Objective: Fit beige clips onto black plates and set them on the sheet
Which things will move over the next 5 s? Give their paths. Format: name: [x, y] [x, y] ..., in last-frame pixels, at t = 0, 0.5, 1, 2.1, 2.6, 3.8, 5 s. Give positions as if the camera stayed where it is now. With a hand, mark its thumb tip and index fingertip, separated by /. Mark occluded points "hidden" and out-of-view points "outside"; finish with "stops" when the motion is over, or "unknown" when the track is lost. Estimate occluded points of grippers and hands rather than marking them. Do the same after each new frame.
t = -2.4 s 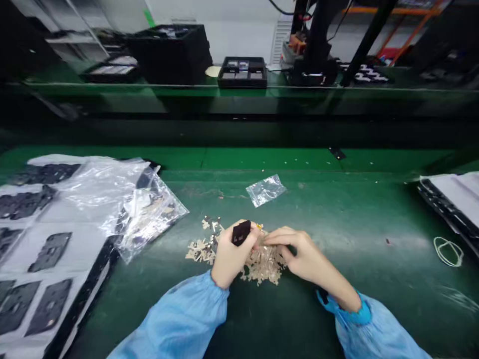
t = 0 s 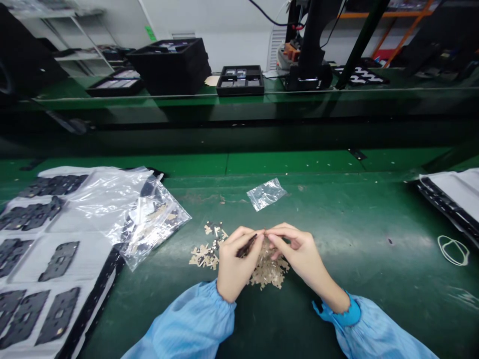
black plastic plate: [248, 245] [245, 238] [246, 225] [249, 228] [254, 231] [257, 237] [258, 247]
left hand: [263, 239]/[268, 233] [263, 235]/[265, 232] [250, 225]/[248, 220] [252, 228]/[251, 221] [256, 231]/[255, 221] [253, 230]/[255, 224] [264, 245]/[272, 244]
right hand: [270, 238]/[265, 236] [273, 234]/[274, 238] [268, 242]/[259, 241] [272, 237]/[262, 240] [272, 238]/[266, 241] [271, 248]/[266, 237] [278, 245]/[266, 244]

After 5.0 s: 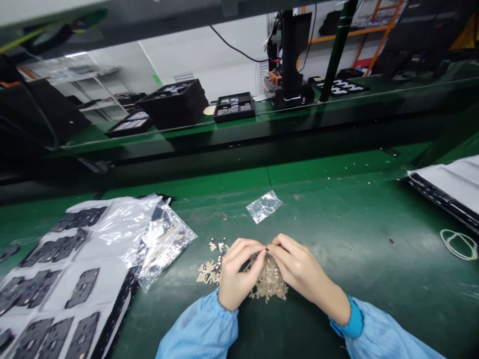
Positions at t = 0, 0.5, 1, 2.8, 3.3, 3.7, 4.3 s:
black plastic plate: [254, 255] [263, 268] [262, 229] [244, 209] stops
black plastic plate: [82, 287] [82, 287] [82, 287] [140, 282] [256, 272] [242, 281] hidden
left hand: [263, 255]/[269, 252] [280, 267]/[277, 244] [263, 223]/[255, 214] [116, 298]/[132, 287] [243, 289]/[231, 248] [253, 281]/[262, 285] [220, 243]/[214, 243]
right hand: [276, 253]/[266, 254] [275, 255]/[274, 253] [279, 253]/[264, 242] [279, 335]/[260, 337] [267, 262]/[260, 252] [265, 264]/[252, 254] [268, 250]/[259, 247]

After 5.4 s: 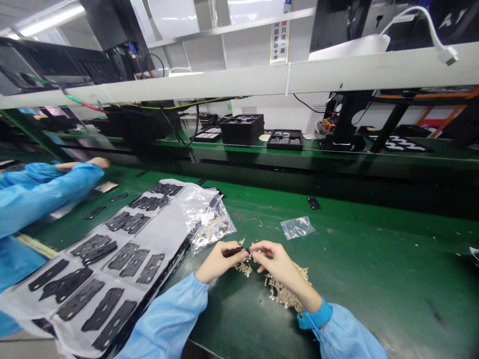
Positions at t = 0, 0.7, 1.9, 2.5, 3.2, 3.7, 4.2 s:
black plastic plate: [234, 251] [275, 243] [278, 260] [276, 256] [278, 262] [277, 263] [275, 259]
small beige clip: [249, 250] [289, 243] [289, 257] [288, 258] [291, 258] stops
left hand: [249, 252]/[245, 262] [289, 246]/[288, 251] [285, 265]/[286, 269] [286, 263]/[286, 264] [289, 262]/[292, 263] [288, 263]/[292, 265] [286, 260]/[287, 265]
right hand: [252, 254]/[249, 253] [294, 252]/[289, 251] [292, 262]/[287, 266] [300, 263]/[293, 260] [294, 263]/[292, 267] [295, 264]/[290, 266] [296, 261]/[293, 264]

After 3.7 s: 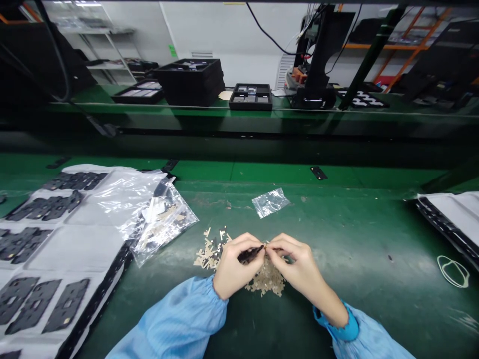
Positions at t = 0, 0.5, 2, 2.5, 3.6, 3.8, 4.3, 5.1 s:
black plastic plate: [251, 254] [248, 249] [254, 254] [253, 257] [254, 260] [244, 240] [246, 242] [250, 229]
small beige clip: [266, 245] [268, 243] [285, 230] [272, 240] [266, 240] [265, 240] [268, 245] hidden
left hand: [263, 251]/[268, 253] [261, 247]/[263, 252] [255, 255]/[264, 252] [263, 251]/[269, 248] [260, 254]/[271, 239] [260, 239]/[265, 239] [263, 243]/[266, 245] [254, 231]/[252, 222]
right hand: [272, 251]/[265, 254] [273, 247]/[269, 251] [288, 229]/[288, 232] [275, 239]/[275, 244] [268, 246]/[263, 236] [274, 241]/[270, 233] [270, 248]/[271, 248] [271, 243]/[267, 260]

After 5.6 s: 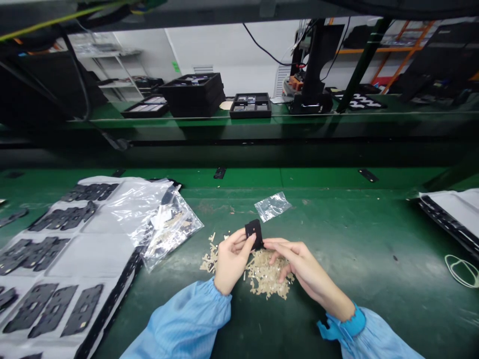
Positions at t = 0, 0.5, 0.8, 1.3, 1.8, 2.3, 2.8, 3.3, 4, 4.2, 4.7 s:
black plastic plate: [254, 235] [254, 236] [256, 236] [259, 239] [259, 239] [261, 241] [255, 238] [258, 242] [252, 253] [252, 254] [258, 252]
left hand: [258, 236]/[256, 227] [258, 236]/[257, 227] [261, 238]/[259, 229] [263, 239]/[262, 230] [263, 240]/[261, 230] [264, 242]/[263, 231] [257, 238]/[257, 228] [263, 246]/[261, 246] [264, 257]/[266, 254] [265, 256]/[266, 255] [249, 232]/[260, 237]
right hand: [274, 245]/[271, 263] [276, 243]/[266, 244] [276, 243]/[268, 245] [270, 248]/[270, 251] [268, 246]/[270, 251] [272, 250]/[272, 254] [275, 248]/[269, 246] [270, 250]/[266, 260] [264, 263]/[264, 272] [264, 264]/[263, 274] [270, 256]/[274, 263]

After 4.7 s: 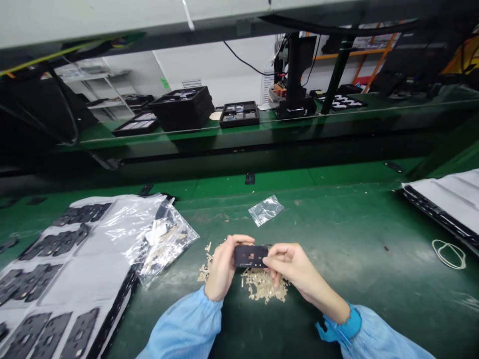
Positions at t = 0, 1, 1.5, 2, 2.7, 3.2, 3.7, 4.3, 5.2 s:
black plastic plate: [251, 256] [254, 260] [254, 260] [253, 260] [252, 253] [257, 254] [257, 256] [265, 176] hidden
left hand: [240, 237]/[253, 241] [260, 257]/[262, 256] [259, 259]/[261, 258] [251, 246]/[258, 249] [256, 253]/[259, 253] [256, 261]/[262, 259] [256, 261]/[262, 260] [249, 249]/[250, 225] [245, 244]/[253, 235]
right hand: [262, 259]/[268, 265] [268, 247]/[270, 251] [269, 247]/[274, 253] [261, 254]/[261, 253] [268, 256]/[261, 260] [278, 260]/[261, 257] [273, 264]/[260, 258] [265, 181]/[261, 182] [280, 171]/[283, 168]

